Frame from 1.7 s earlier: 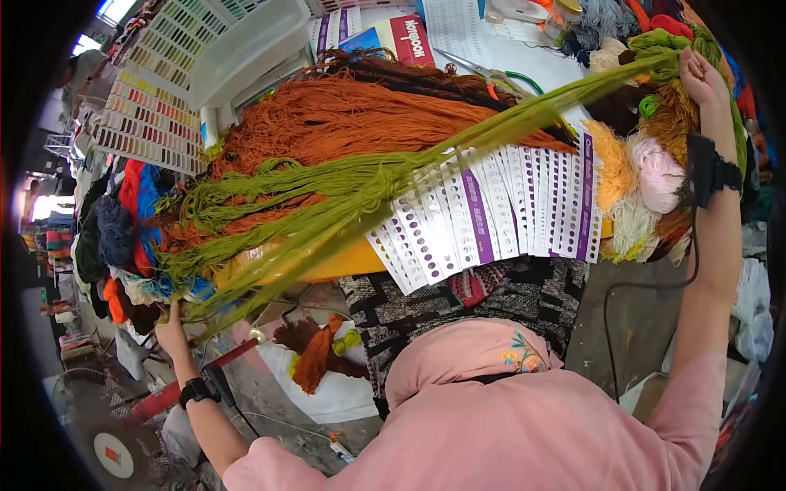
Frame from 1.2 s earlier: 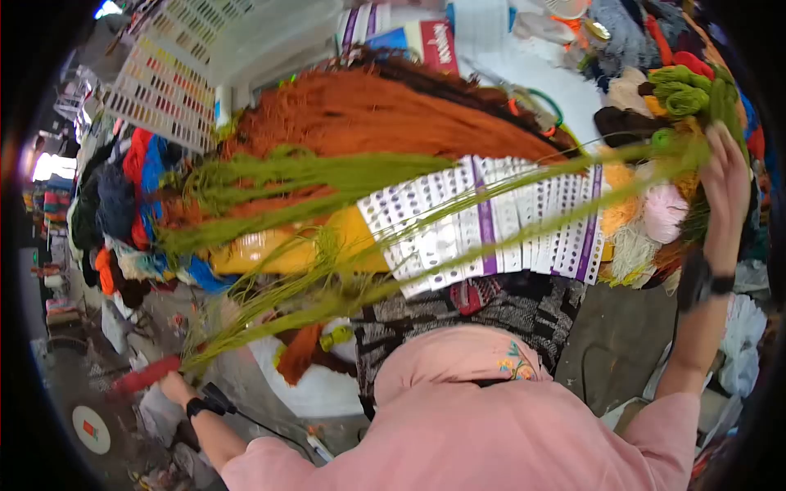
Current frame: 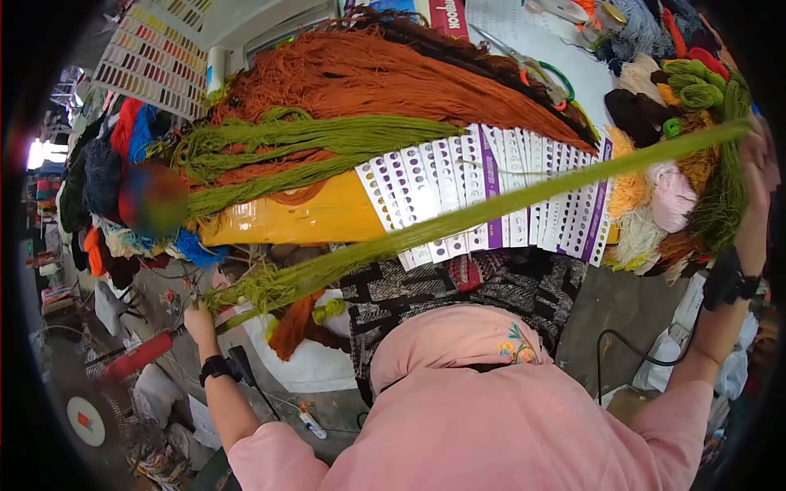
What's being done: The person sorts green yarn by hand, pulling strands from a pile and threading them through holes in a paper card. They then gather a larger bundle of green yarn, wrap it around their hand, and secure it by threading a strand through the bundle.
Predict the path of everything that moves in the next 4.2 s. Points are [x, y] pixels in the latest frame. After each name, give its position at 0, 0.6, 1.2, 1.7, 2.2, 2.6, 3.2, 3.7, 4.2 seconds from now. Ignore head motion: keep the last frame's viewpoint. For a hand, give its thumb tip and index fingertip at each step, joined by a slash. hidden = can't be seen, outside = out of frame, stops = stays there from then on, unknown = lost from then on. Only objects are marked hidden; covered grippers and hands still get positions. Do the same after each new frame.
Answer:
olive green yarn bundle: [461, 221] [491, 311] [500, 326] [462, 273] [473, 251] [471, 260] [482, 268] [481, 321] [482, 319]
left hand: [204, 299]/[202, 309] [167, 351]/[168, 352] [155, 343]/[151, 344] [274, 311]/[277, 312] [335, 275]/[334, 277] [306, 287]/[306, 288] [299, 273]/[298, 275] [298, 274]/[296, 271] [275, 265]/[277, 261]

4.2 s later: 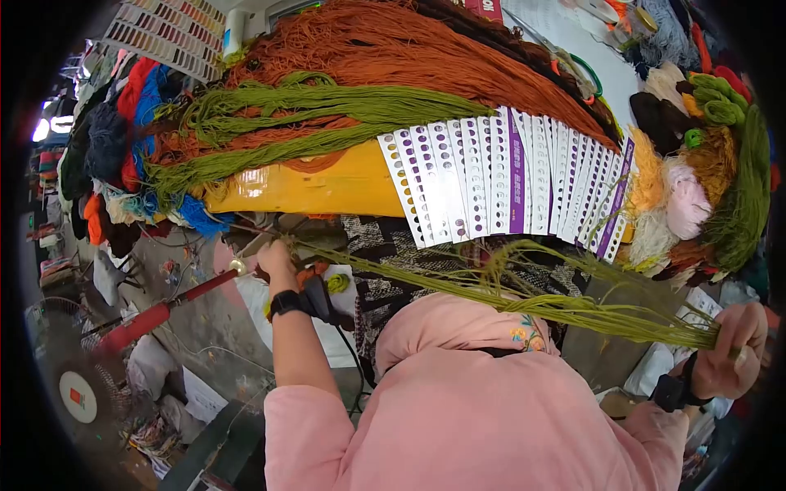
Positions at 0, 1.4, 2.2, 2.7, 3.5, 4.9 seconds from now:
olive green yarn bundle: [510, 304] [491, 244] [398, 147] [493, 101] [494, 93] [347, 178]
left hand: [283, 236]/[285, 232] [204, 297]/[204, 300] [399, 99]/[411, 99] [511, 122]/[507, 127] [506, 99]/[504, 106] [340, 152]/[357, 154]

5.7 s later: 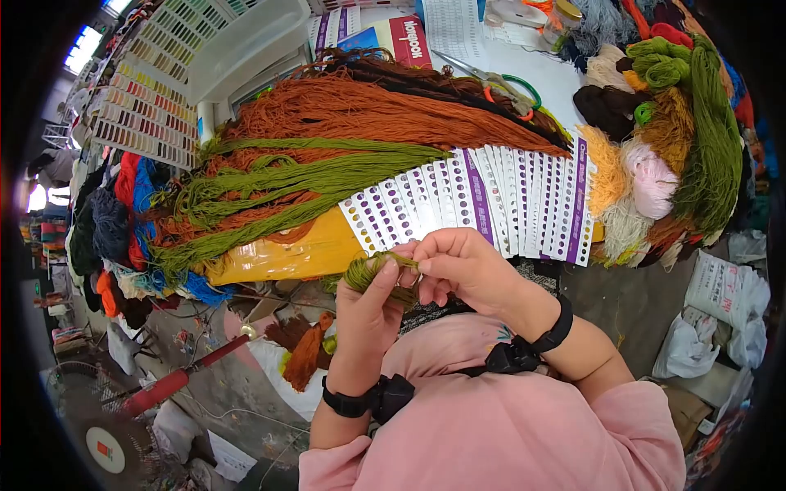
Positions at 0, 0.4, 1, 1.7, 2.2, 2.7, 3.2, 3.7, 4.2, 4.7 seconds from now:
olive green yarn bundle: [375, 270] [382, 273] [382, 268] [379, 265] [388, 269] [385, 263] [388, 261] [388, 262] [389, 273] [387, 272]
left hand: [388, 267]/[403, 253] [351, 256]/[400, 240] [371, 264]/[399, 246] [359, 270]/[393, 256] [361, 267]/[400, 251] [381, 269]/[394, 258] [385, 269]/[394, 260] [383, 266]/[392, 257] [364, 260]/[411, 246] [352, 264]/[403, 250]
right hand: [421, 265]/[418, 270] [416, 260]/[404, 261] [410, 271]/[406, 274] [417, 263]/[412, 264] [409, 274]/[405, 275] [413, 266]/[403, 271] [409, 274]/[409, 278] [408, 274]/[408, 278] [407, 276]/[402, 281] [422, 270]/[421, 271]

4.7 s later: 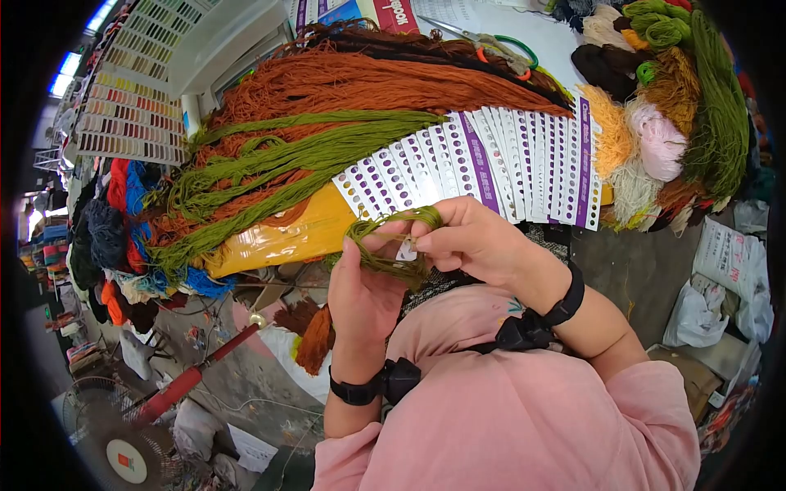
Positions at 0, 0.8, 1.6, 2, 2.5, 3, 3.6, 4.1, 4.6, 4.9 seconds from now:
olive green yarn bundle: [383, 245] [386, 254] [422, 160] [446, 196] [452, 195] [430, 156] [465, 152] [414, 162] [400, 186] [389, 183]
left hand: [344, 240]/[399, 221] [348, 247]/[394, 222] [223, 271]/[223, 292] [177, 361]/[182, 365] [167, 360]/[171, 367] [185, 327]/[187, 322] [132, 292]/[135, 290] [245, 217]/[248, 214] [392, 189]/[390, 191] [325, 185]/[339, 185]
right hand: [421, 241]/[421, 242] [416, 261]/[417, 262] [675, 70]/[663, 71] unknown

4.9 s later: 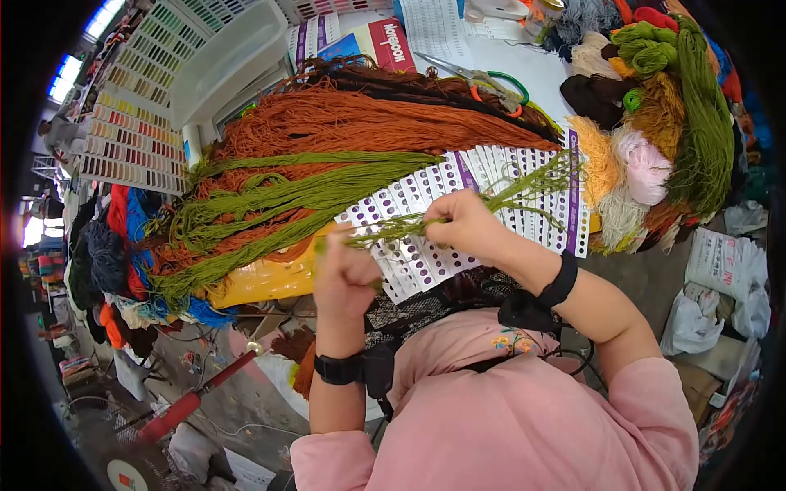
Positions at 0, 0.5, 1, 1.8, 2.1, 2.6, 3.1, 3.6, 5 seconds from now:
olive green yarn bundle: [393, 228] [445, 195] [201, 395] [441, 152] [431, 147] [431, 142] [437, 140] [328, 210] [373, 288]
left hand: [334, 231]/[348, 231] [169, 356]/[168, 345] [156, 374]/[157, 365] [466, 163]/[464, 172] [458, 161]/[458, 166] [450, 144]/[449, 149] [447, 136]/[455, 134] [295, 143]/[288, 165] [385, 285]/[402, 272]
right hand: [430, 234]/[428, 237] [668, 67]/[668, 72] unknown

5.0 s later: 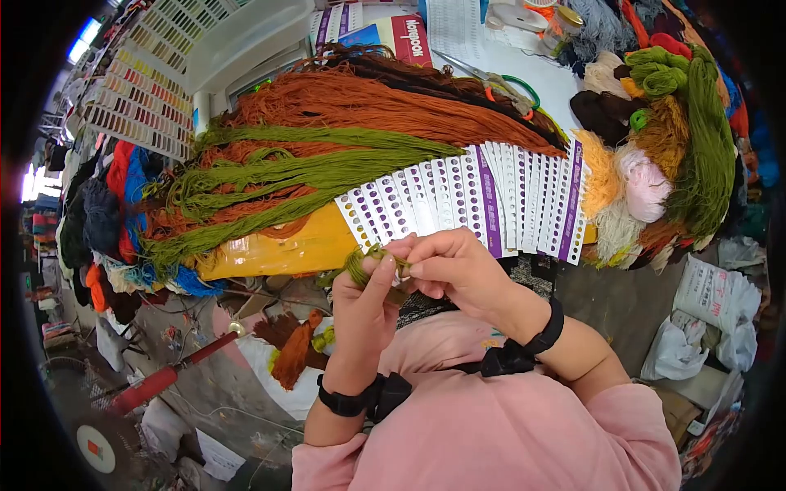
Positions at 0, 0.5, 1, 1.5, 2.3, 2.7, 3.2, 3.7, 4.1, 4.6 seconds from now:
olive green yarn bundle: [371, 263] [373, 266] [388, 273] [389, 261] [381, 264] [379, 257] [380, 254] [390, 256] stops
left hand: [383, 261]/[401, 249] [390, 265]/[404, 250] [348, 254]/[404, 237] [365, 253]/[409, 232] [368, 267]/[384, 250] [378, 263]/[390, 251] [374, 255]/[389, 242] [364, 252]/[394, 241] stops
right hand: [417, 265]/[409, 268] [425, 259]/[410, 258] [416, 253]/[406, 263] [395, 271]/[390, 277] [411, 262]/[408, 264] [403, 262]/[409, 270] [406, 258]/[406, 256] [424, 242]/[415, 244] [416, 251]/[403, 249] [405, 270]/[401, 267]

